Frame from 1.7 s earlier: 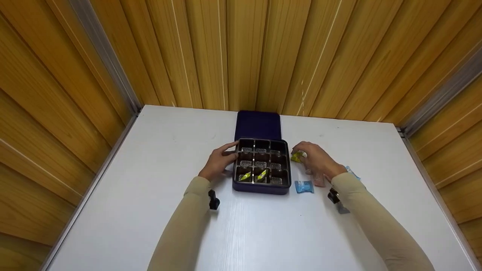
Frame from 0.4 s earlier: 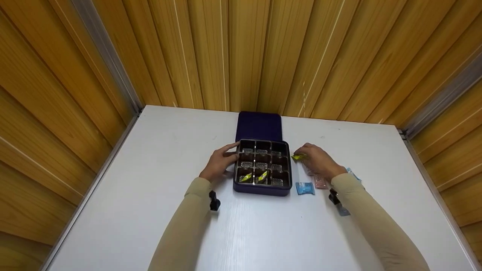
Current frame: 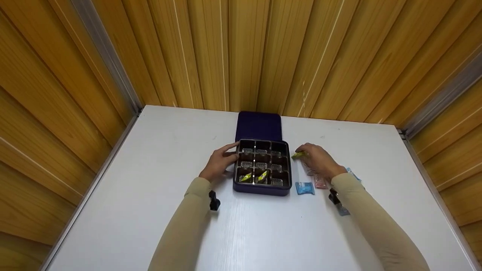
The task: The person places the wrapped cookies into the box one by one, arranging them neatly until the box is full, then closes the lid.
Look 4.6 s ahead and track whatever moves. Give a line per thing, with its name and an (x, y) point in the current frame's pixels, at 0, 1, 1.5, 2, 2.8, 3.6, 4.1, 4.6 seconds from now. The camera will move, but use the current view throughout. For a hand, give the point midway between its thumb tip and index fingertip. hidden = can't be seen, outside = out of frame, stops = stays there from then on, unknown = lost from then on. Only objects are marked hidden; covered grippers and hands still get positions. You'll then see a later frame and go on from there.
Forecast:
yellow wrapped cookie: (298, 155) (301, 154) (300, 154) (299, 155) (299, 157) (292, 162) (286, 167) (282, 173)
right hand: (302, 158) (305, 157) (305, 156) (303, 158) (304, 161) (297, 166) (291, 172) (287, 178)

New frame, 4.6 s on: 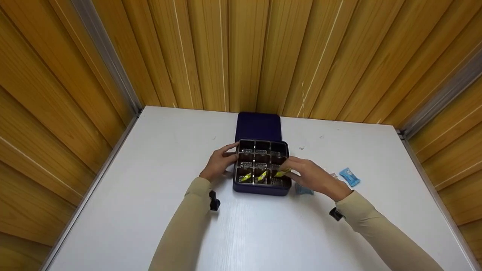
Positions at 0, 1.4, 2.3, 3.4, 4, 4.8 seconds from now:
right hand: (287, 177) (285, 182) (284, 183) (288, 179) (297, 178) (301, 188)

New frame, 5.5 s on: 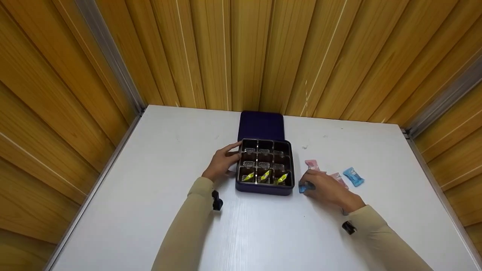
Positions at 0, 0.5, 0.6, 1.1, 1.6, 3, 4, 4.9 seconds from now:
blue wrapped cookie: (307, 187) (306, 186) (306, 186) (305, 182) (306, 182) (304, 167) (296, 162) (282, 159)
right hand: (306, 192) (306, 189) (307, 188) (307, 184) (308, 185) (306, 171) (299, 166) (286, 161)

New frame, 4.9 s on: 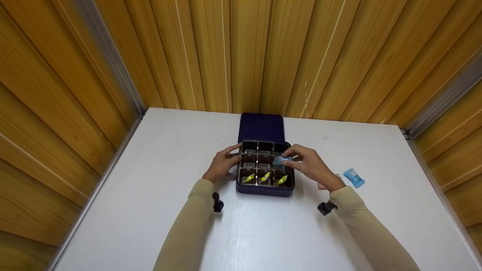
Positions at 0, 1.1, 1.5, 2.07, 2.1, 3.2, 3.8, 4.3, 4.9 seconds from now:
blue wrapped cookie: (282, 160) (262, 156) (255, 156) (249, 159) (249, 159) (247, 163) stops
right hand: (287, 163) (265, 158) (259, 157) (253, 161) (252, 161) (251, 165) (256, 165) (268, 163) (285, 166)

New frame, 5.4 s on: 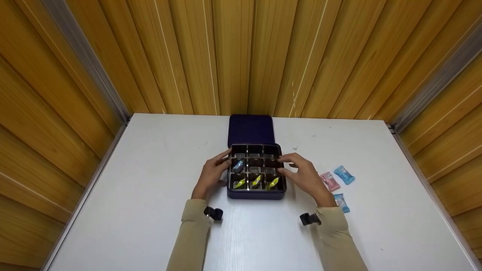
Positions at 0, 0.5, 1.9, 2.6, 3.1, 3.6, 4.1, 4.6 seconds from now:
right hand: (282, 168) (286, 170) (336, 166) (345, 173) (345, 175) (346, 174) stops

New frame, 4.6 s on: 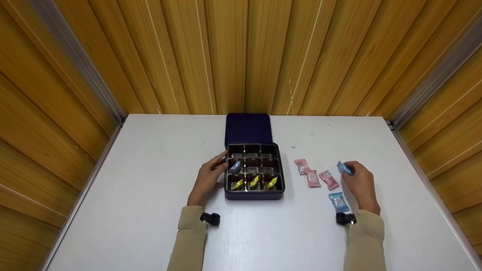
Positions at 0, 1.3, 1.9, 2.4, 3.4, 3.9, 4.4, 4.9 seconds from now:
blue wrapped cookie: (345, 169) (336, 161) (321, 158) (309, 155) (288, 153) (276, 153) (269, 154) (262, 157)
right hand: (348, 171) (341, 163) (326, 162) (314, 159) (292, 157) (280, 157) (272, 157) (266, 159)

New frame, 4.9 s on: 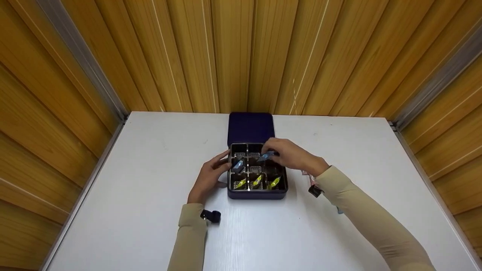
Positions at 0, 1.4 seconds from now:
blue wrapped cookie: (266, 157) (258, 163)
right hand: (270, 159) (261, 166)

